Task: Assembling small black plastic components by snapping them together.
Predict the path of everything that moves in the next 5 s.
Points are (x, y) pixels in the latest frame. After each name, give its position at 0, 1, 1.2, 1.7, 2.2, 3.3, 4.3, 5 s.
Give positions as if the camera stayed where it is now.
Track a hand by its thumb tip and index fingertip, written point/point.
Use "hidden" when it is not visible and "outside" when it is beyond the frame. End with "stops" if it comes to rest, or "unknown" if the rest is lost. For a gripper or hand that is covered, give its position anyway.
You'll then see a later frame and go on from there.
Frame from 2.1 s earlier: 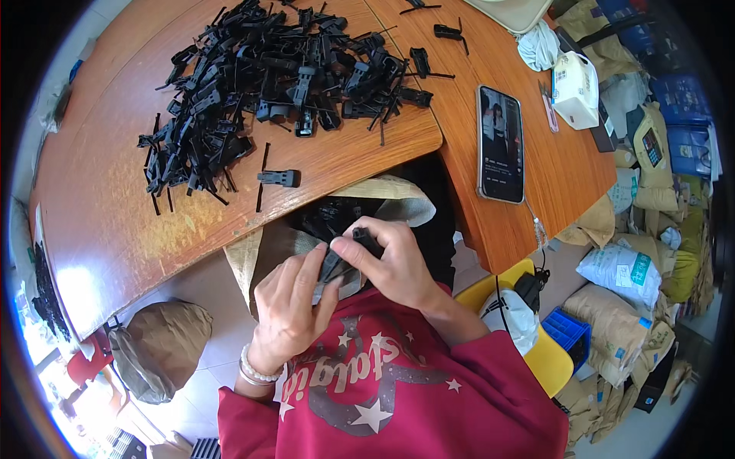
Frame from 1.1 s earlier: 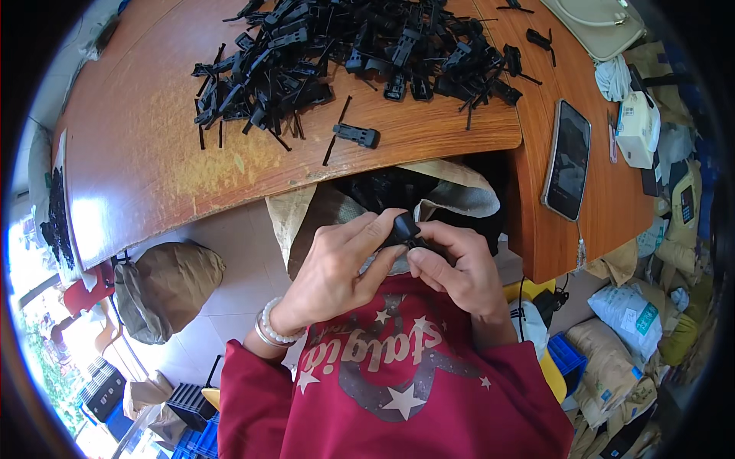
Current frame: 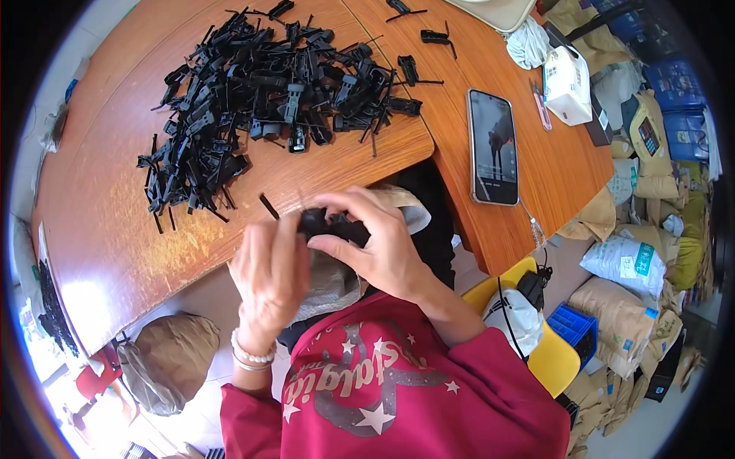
black lighter: (354, 232) (348, 289) (346, 285) (360, 243) (352, 273) (352, 284) (323, 130) (464, 218)
black plastic clip: (315, 223) (315, 296) (314, 287) (323, 258) (314, 267) (321, 268) hidden hidden
left hand: (295, 239)/(292, 210) (306, 299)/(325, 288) (304, 287)/(325, 277) (326, 304)/(311, 247) (326, 283)/(315, 250) (327, 292)/(321, 264) (265, 197)/(220, 168) (269, 260)/(274, 246)
right hand: (315, 243)/(320, 202) (327, 311)/(307, 284) (324, 303)/(306, 276) (331, 251)/(333, 240) (342, 275)/(331, 270) (344, 280)/(336, 291) (319, 130)/(320, 115) (453, 213)/(464, 199)

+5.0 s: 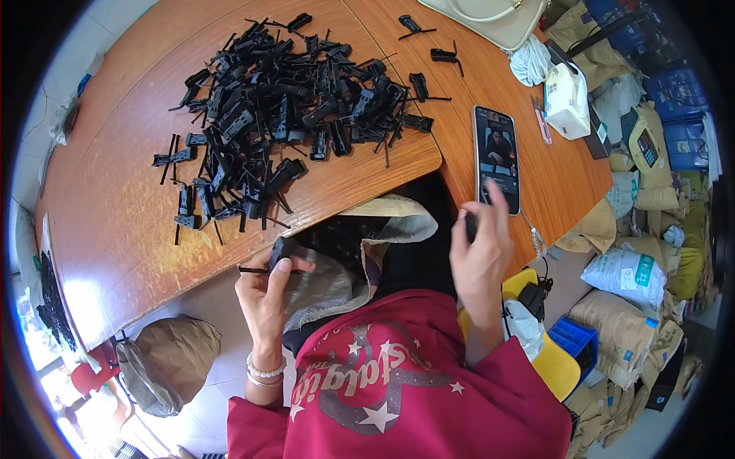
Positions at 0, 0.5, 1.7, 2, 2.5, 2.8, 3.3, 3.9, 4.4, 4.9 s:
black lighter: (471, 226) (351, 274) (366, 260) (358, 260) (354, 269) (413, 255) (430, 116) (370, 132) (438, 149) (412, 314)
black plastic clip: (279, 254) (317, 283) (329, 280) (330, 283) (325, 282) (319, 273) hidden hidden hidden hidden
black plastic clip: hidden hidden hidden hidden hidden hidden hidden hidden (431, 123) (379, 300)
left hand: (284, 260)/(289, 247) (324, 292)/(319, 272) (329, 312)/(320, 259) (339, 299)/(322, 274) (330, 287)/(326, 266) (328, 282)/(314, 258) (334, 282)/(321, 257) (351, 289)/(340, 267) (355, 288)/(346, 270) (369, 306)/(362, 256)
right hand: (461, 221)/(471, 208) (325, 296)/(320, 261) (331, 271)/(338, 269) (327, 260)/(336, 266) (324, 270)/(340, 277) (389, 244)/(395, 231) (407, 107)/(412, 104) (353, 137)/(370, 125) (414, 134)/(440, 105) (385, 326)/(379, 263)

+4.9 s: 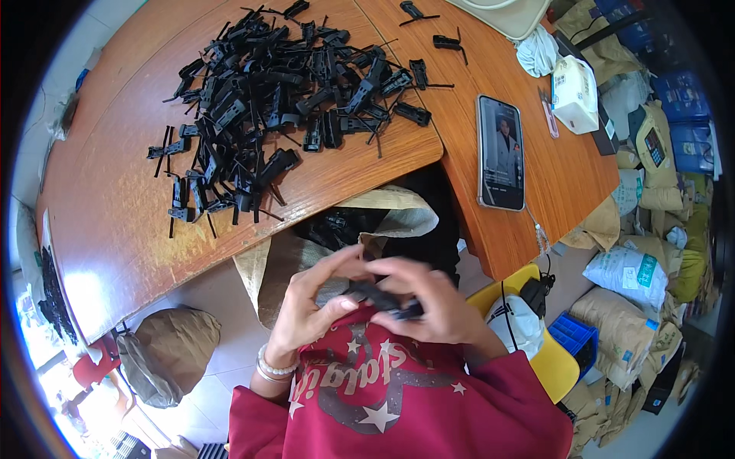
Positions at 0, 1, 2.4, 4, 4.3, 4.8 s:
black lighter: (407, 311) (349, 265) (363, 253) (363, 278) (362, 281) (362, 272)
black plastic clip: (373, 296) (319, 274) (327, 268) (331, 266) (332, 266) (341, 257)
left hand: (363, 302)/(357, 250) (310, 268)/(314, 242) (330, 308)/(317, 257) (336, 286)/(330, 252) (336, 288)/(332, 253) (334, 278)/(329, 243)
right hand: (380, 322)/(373, 259) (321, 291)/(317, 255) (331, 263)/(342, 252) (350, 293)/(342, 286) (350, 293)/(338, 288) (349, 282)/(341, 280)

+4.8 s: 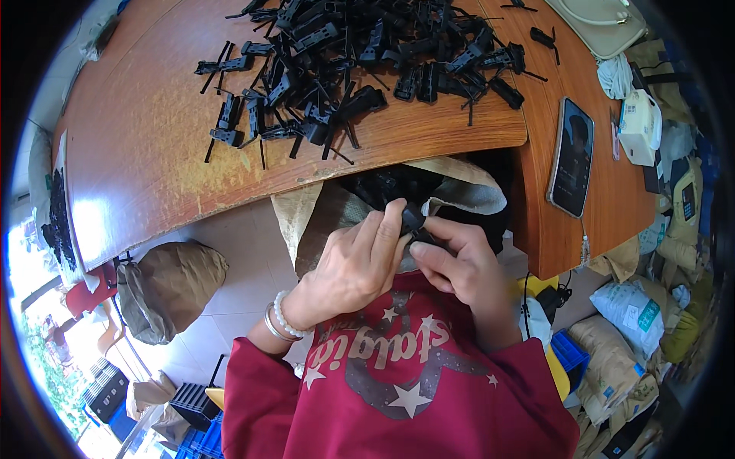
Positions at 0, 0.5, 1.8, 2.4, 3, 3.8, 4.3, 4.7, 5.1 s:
black lighter: (430, 239) (434, 239) (413, 139) (458, 140) (461, 212) (457, 242) (441, 257) (437, 227) (438, 235)
black plastic clip: (363, 102) (363, 102) (387, 121) (439, 112) (413, 201) (418, 241) (402, 255) (400, 238) (391, 220)
left hand: (394, 239)/(404, 200) (399, 228)/(412, 214) (343, 160)/(338, 138) (342, 137)/(337, 135) (402, 227)/(385, 173) (409, 249)/(421, 235) (389, 249)/(408, 234) (391, 261)/(402, 216) (397, 239)/(398, 201)
right hand: (415, 247)/(403, 243) (416, 250)/(408, 247) (388, 132)/(395, 107) (432, 128)/(444, 102) (422, 202)/(416, 187) (416, 261)/(406, 227) (404, 264)/(394, 238) (405, 226)/(413, 220) (416, 246)/(414, 231)

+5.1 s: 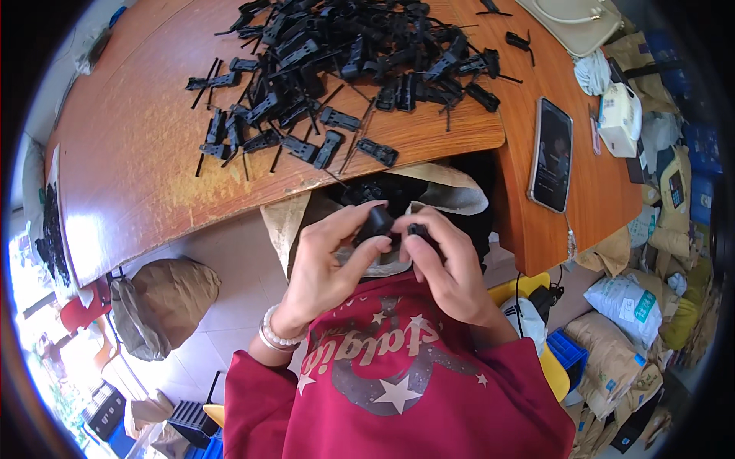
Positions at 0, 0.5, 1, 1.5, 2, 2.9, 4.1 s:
black lighter: (421, 238) (420, 255) (412, 242) (440, 175) (427, 273) (447, 216) (411, 257)
black plastic clip: (374, 225) (386, 238) (382, 229) hidden hidden hidden hidden
black plastic clip: (378, 151) (378, 151) (378, 151) (407, 163) (392, 288) (402, 231) (381, 242)
left hand: (382, 244)/(382, 207) (386, 260)/(393, 221) (385, 252)/(390, 226) (359, 251)/(357, 218) (377, 317)/(397, 270) (382, 274)/(388, 216) (381, 261)/(383, 225)
right hand: (400, 250)/(398, 236) (400, 266)/(393, 251) (397, 248)/(390, 258) (412, 178)/(421, 158) (400, 298)/(387, 271) (409, 225)/(413, 220) (399, 268)/(389, 262)

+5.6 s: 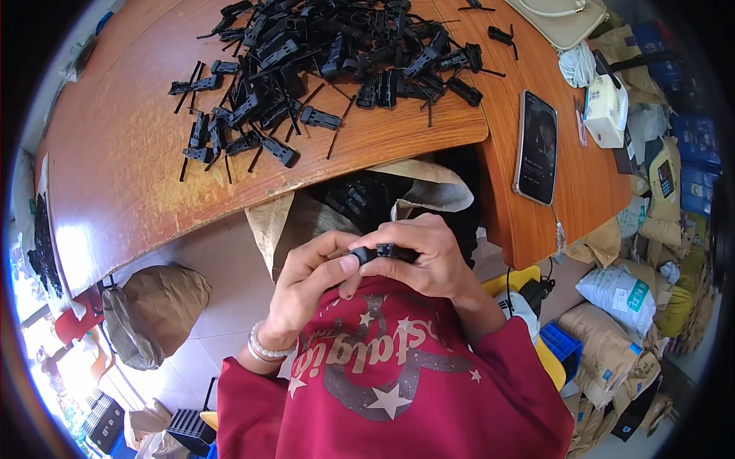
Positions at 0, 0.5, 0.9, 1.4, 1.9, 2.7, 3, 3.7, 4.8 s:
black lighter: (396, 252) (417, 219) (408, 238) (391, 255) (355, 136) (388, 233) (391, 240) (410, 219) (400, 253)
black plastic clip: (363, 256) (372, 231) (367, 238) (357, 240) hidden hidden hidden hidden hidden
black plastic clip: (320, 118) (320, 118) (320, 118) (320, 118) (326, 118) (346, 215) (353, 221) (368, 246) (367, 233)
left hand: (353, 261)/(369, 252) (362, 269)/(362, 209) (364, 253)/(360, 216) (362, 258)/(360, 227) (328, 227)/(330, 220) (352, 234)/(346, 197) (353, 247)/(351, 197) (372, 278)/(371, 203) (363, 256)/(362, 221)
right hand: (365, 272)/(358, 249) (377, 233)/(382, 221) (375, 243)/(386, 243) (379, 269)/(366, 247) (338, 140)/(349, 128) (369, 241)/(369, 229) (364, 249)/(375, 238) (374, 226)/(398, 228) (382, 261)/(371, 249)

